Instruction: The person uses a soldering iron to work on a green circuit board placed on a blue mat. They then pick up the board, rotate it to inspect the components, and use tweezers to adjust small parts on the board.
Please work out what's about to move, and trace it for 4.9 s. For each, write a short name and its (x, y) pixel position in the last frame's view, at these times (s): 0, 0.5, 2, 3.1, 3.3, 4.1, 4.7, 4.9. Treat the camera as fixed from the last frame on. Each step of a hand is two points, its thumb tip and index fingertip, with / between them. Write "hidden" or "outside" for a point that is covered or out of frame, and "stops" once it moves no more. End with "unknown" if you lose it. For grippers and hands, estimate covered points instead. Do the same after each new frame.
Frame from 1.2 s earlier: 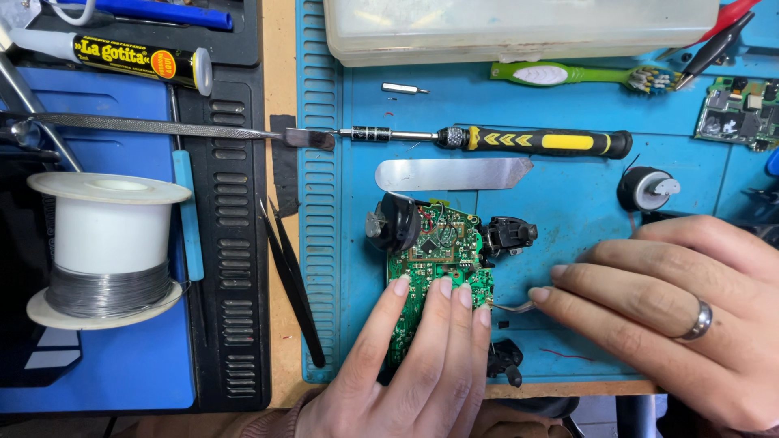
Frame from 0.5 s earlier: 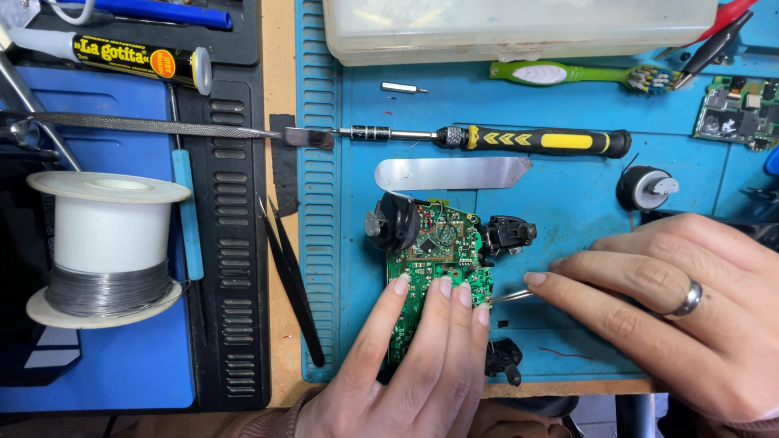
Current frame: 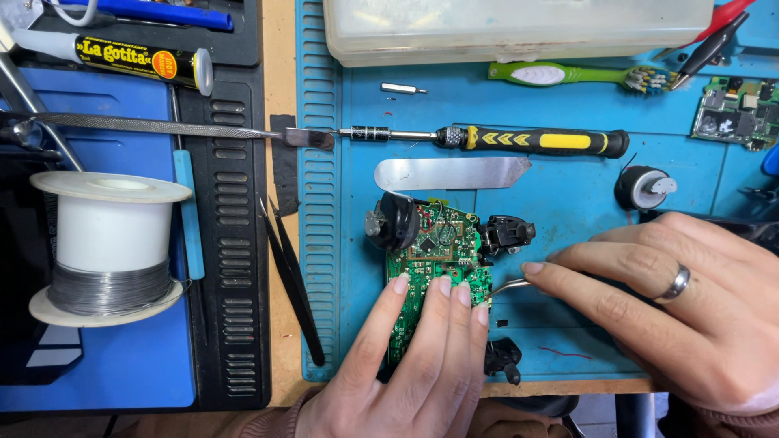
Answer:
silver curved tweezers: (516, 283) (516, 283) (530, 256) (528, 292) stops
left hand: (476, 376)/(483, 305) (478, 370)/(480, 312) (488, 378)/(480, 308) (488, 375)/(488, 305) (491, 375)/(489, 305) stops
right hand: (593, 331)/(527, 264) (593, 327)/(528, 262) (581, 268)/(554, 230) (550, 294)/(538, 271) (553, 298)/(537, 274) (555, 298)/(531, 275) (566, 307)/(534, 276) (569, 311)/(533, 276)

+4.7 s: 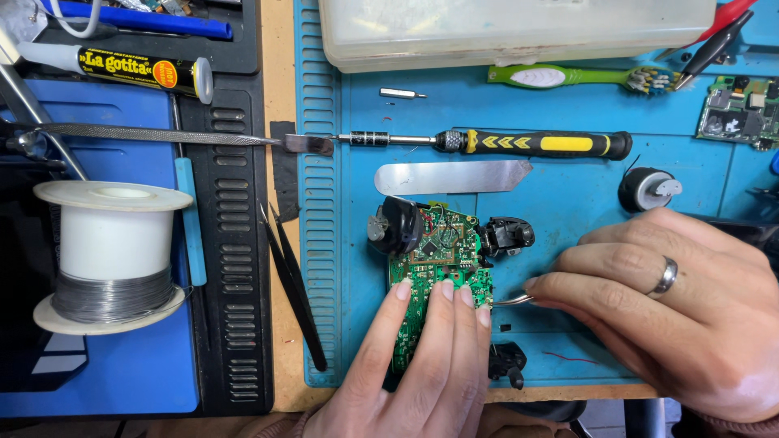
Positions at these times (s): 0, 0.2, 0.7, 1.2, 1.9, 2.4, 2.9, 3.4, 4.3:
right hand: (561, 312)/(530, 281) (564, 316)/(528, 281) (561, 315)/(530, 281) (559, 313)/(528, 280) (573, 325)/(530, 279) (578, 327)/(529, 280) (576, 327)/(528, 275) (568, 319)/(529, 274) (558, 314)/(530, 276)

